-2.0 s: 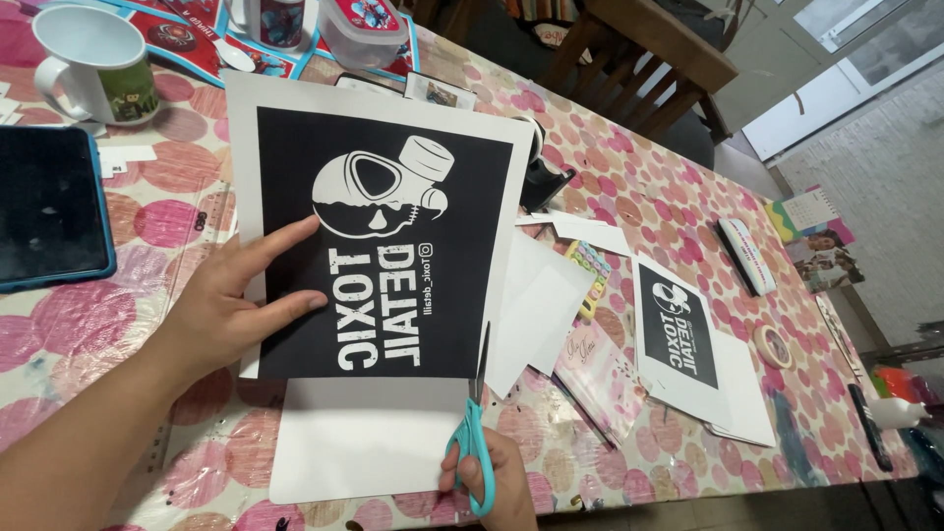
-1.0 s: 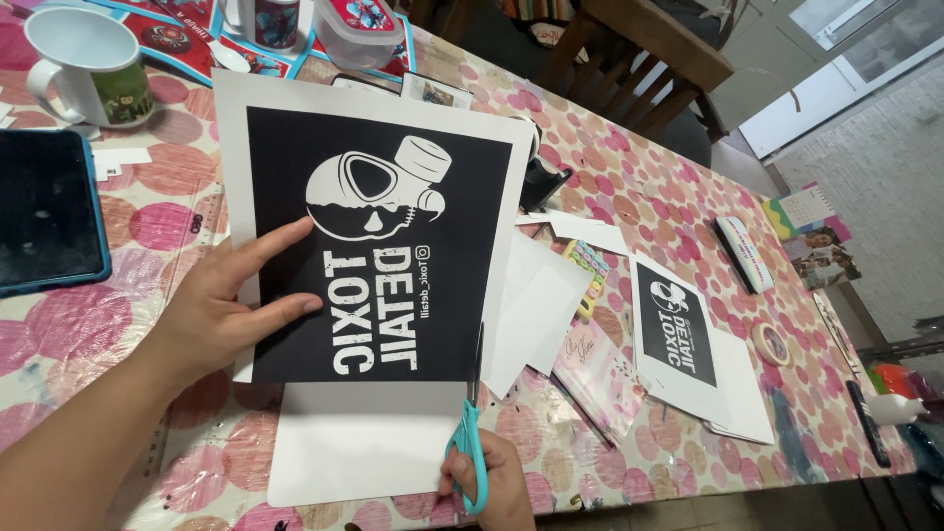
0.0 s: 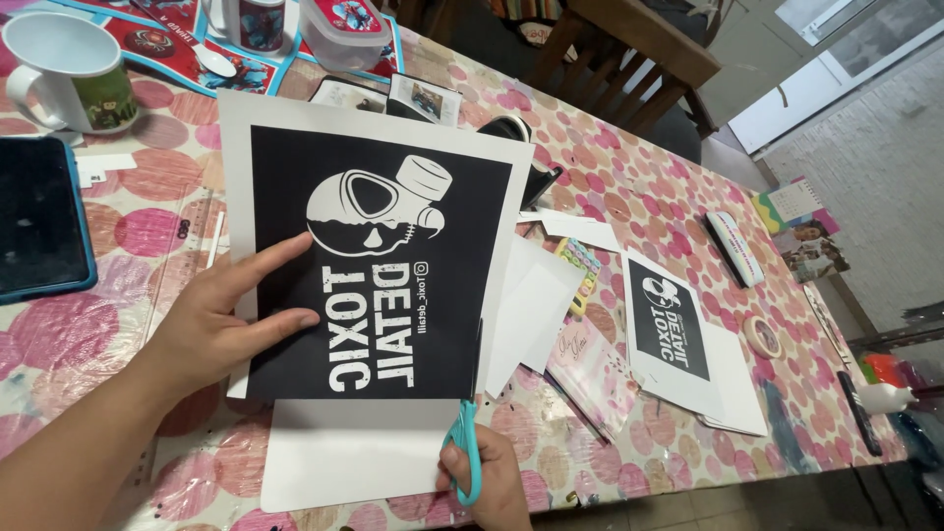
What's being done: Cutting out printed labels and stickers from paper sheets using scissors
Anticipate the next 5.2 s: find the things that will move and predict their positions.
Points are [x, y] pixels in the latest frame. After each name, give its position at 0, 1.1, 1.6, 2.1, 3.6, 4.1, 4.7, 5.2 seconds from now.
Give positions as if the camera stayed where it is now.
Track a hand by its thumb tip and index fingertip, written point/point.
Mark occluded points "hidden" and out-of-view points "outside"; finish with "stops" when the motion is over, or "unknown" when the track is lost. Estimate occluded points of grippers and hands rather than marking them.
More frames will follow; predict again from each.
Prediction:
black Toxic Detail printed sheet: [370, 260] [390, 287] [391, 291] [396, 303] [408, 332] [409, 332] [409, 344] [414, 346]
turquoise-handled scissors: [468, 413] [484, 410] [487, 410] [493, 398] hidden hidden [519, 385] [525, 379]
left hand: [309, 323]/[309, 239] [319, 346]/[325, 261] [322, 349]/[330, 265] [323, 360]/[333, 273] [334, 378]/[349, 296] [333, 380]/[350, 298] [337, 386]/[357, 307] [344, 389]/[362, 309]
right hand: [443, 445]/[447, 467] [449, 431]/[449, 450] [447, 437]/[443, 436] [456, 414]/[456, 389] unknown

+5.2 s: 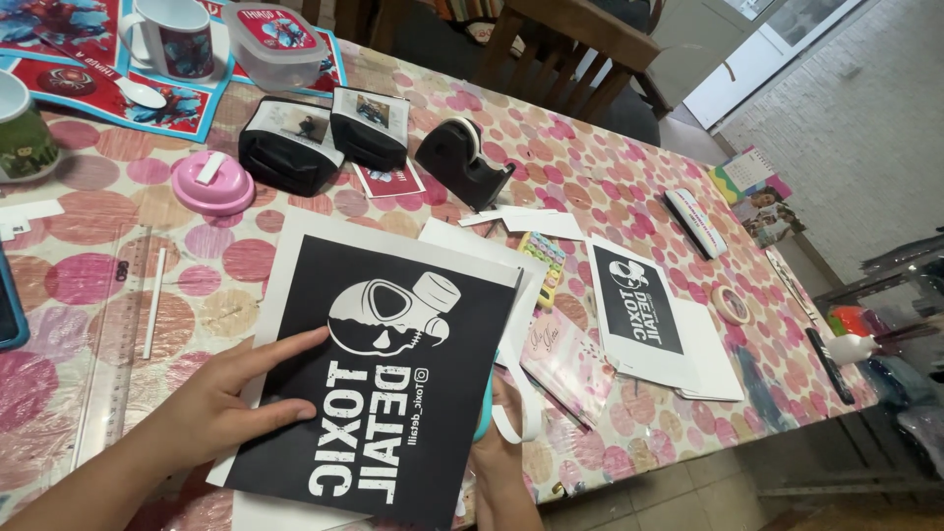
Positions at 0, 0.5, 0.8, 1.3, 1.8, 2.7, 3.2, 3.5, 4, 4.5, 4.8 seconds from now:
black Toxic Detail printed sheet: [376, 361] [377, 336] [361, 388] [390, 316] [372, 312] [313, 266] stops
turquoise-handled scissors: [490, 381] [487, 328] [519, 321] [546, 340] [537, 348] [444, 413] stops
left hand: [307, 415]/[318, 331] [332, 389]/[335, 311] [310, 416]/[336, 334] [325, 389]/[270, 313] [310, 369]/[336, 346] [262, 339]/[255, 266] [261, 349]/[254, 273] stops
right hand: [469, 386]/[451, 365] [515, 321]/[482, 362] [460, 343]/[479, 316] [493, 325]/[521, 317] [472, 340]/[500, 326] [439, 456]/[420, 474] [447, 460]/[423, 476] [448, 460]/[425, 474] [443, 458]/[424, 474] [435, 457]/[427, 477] [430, 453]/[431, 478]

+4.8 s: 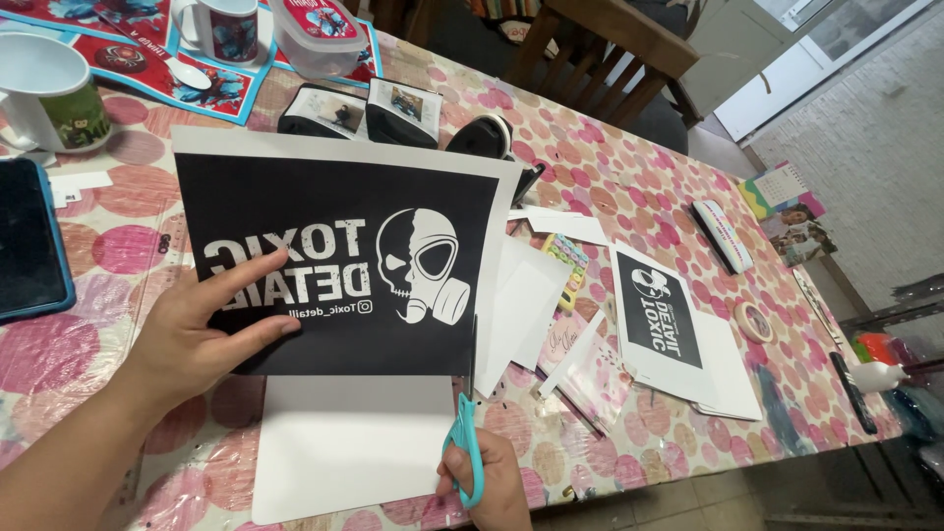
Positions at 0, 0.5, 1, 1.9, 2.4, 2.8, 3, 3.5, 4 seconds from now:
black Toxic Detail printed sheet: [348, 258] [358, 278] [357, 277] [370, 295] [379, 307] [378, 306] [386, 319] [387, 319] [395, 333]
turquoise-handled scissors: [466, 409] [474, 411] [473, 408] [481, 416] [490, 406] [490, 406] [497, 403] [495, 416] [502, 408]
left hand: [290, 329]/[285, 254] [295, 347]/[291, 269] [295, 346]/[294, 267] [301, 360]/[302, 281] [309, 368]/[316, 286] [310, 369]/[315, 289] [314, 376]/[322, 295] [314, 374]/[324, 294] [317, 380]/[328, 303]
right hand: [447, 446]/[445, 470] [451, 442]/[444, 465] [446, 438]/[446, 464] [453, 426]/[449, 451] [453, 433]/[449, 425] [454, 430]/[448, 419] [458, 426]/[451, 413] [459, 419]/[453, 406] [466, 416]/[460, 403]

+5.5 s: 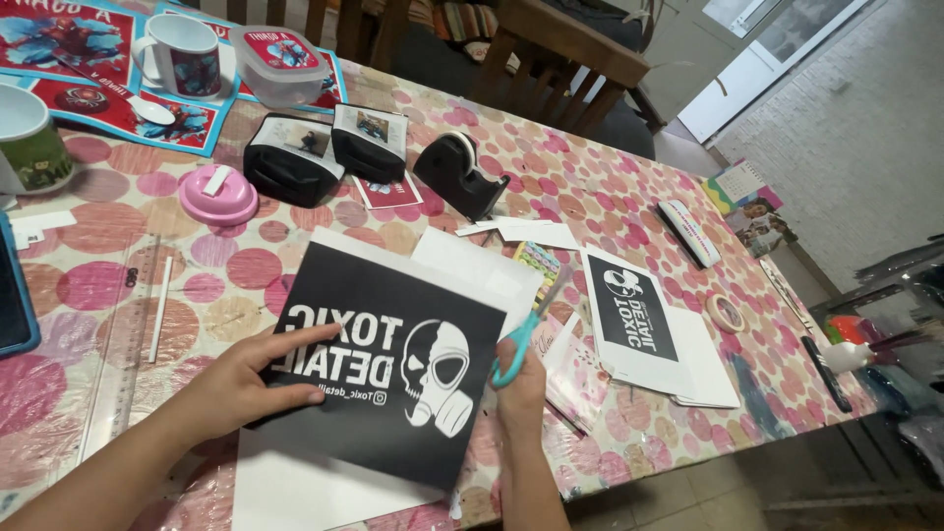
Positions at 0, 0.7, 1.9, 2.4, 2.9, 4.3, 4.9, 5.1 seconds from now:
black Toxic Detail printed sheet: [385, 360] [367, 314] [304, 284] [303, 286] [300, 285] [311, 299] stops
turquoise-handled scissors: [529, 323] [524, 351] [426, 421] [427, 423] stops
left hand: [319, 399]/[339, 326] [323, 397]/[334, 333] [264, 353]/[268, 285] [266, 355]/[268, 287] [263, 356]/[265, 287] [270, 366]/[274, 298] stops
right hand: [506, 339]/[498, 360] [459, 346]/[490, 336] [421, 462]/[407, 483] [423, 463]/[407, 483] [421, 466]/[410, 485] [411, 458]/[416, 485] stops

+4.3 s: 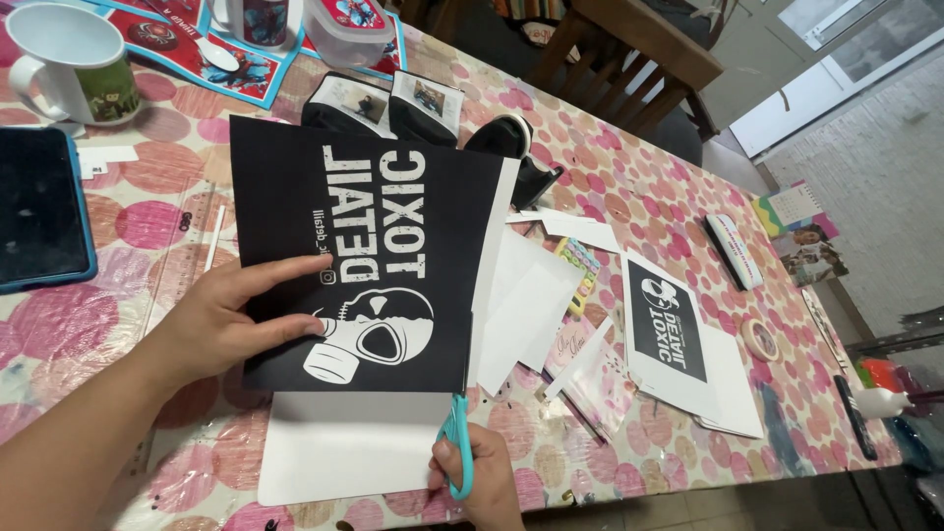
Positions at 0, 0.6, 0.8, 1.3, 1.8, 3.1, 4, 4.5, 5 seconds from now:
black Toxic Detail printed sheet: [363, 268] [361, 269] [364, 271] [376, 289] [379, 293] [378, 299] [394, 321] [396, 326] [404, 339]
turquoise-handled scissors: [459, 407] [462, 409] [463, 410] [472, 404] [476, 405] [476, 411] [490, 400] [492, 399] [501, 392]
left hand: [315, 330]/[327, 262] [314, 333]/[325, 261] [315, 333]/[328, 264] [325, 346]/[341, 276] [326, 346]/[346, 278] [327, 355]/[346, 289] [338, 376]/[362, 308] [339, 380]/[361, 315] [346, 390]/[372, 322]
right hand: [436, 440]/[437, 466] [436, 442]/[441, 466] [441, 443]/[435, 464] [448, 439]/[437, 452] [448, 439]/[440, 453] [443, 435]/[443, 450] [450, 417]/[436, 398] [447, 418]/[440, 403] [466, 414]/[453, 397]

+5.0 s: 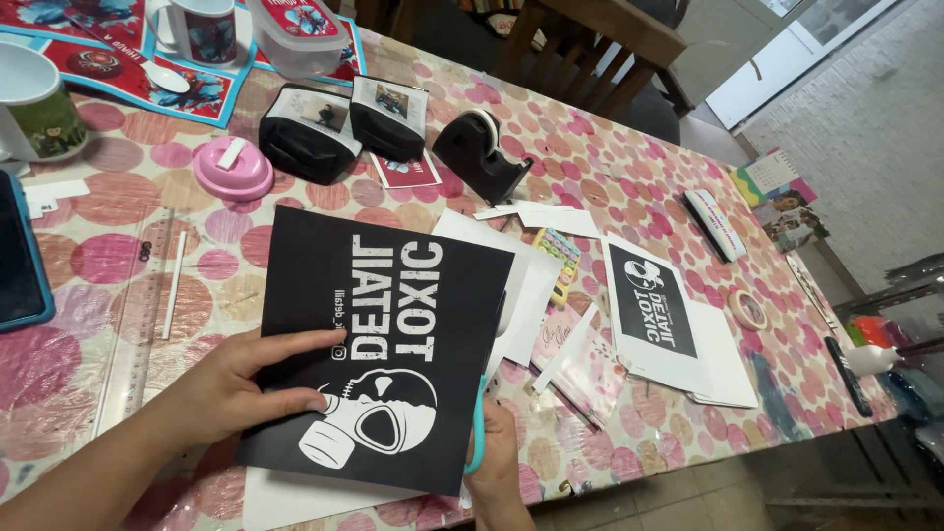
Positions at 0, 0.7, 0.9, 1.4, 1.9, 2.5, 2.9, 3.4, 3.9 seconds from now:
black Toxic Detail printed sheet: [378, 348] [381, 359] [381, 360] [383, 364] [386, 372] [379, 349] [240, 208] [341, 417] [352, 413]
turquoise-handled scissors: [481, 391] [486, 386] [487, 386] [486, 392] [491, 389] [536, 322] [551, 326] stops
left hand: [322, 405]/[343, 335] [324, 413]/[350, 341] [325, 414]/[352, 344] [327, 416]/[353, 346] [329, 422]/[356, 352] [324, 403]/[347, 335] [250, 296]/[237, 234] [340, 517]/[334, 509] [317, 453]/[343, 389]
right hand: [446, 417]/[433, 401] [439, 417]/[435, 399] [454, 413]/[438, 392] [439, 418]/[439, 401] [443, 417]/[443, 405] [511, 338]/[500, 351] [559, 345]/[570, 353] [441, 420]/[445, 381] [437, 411]/[445, 388]

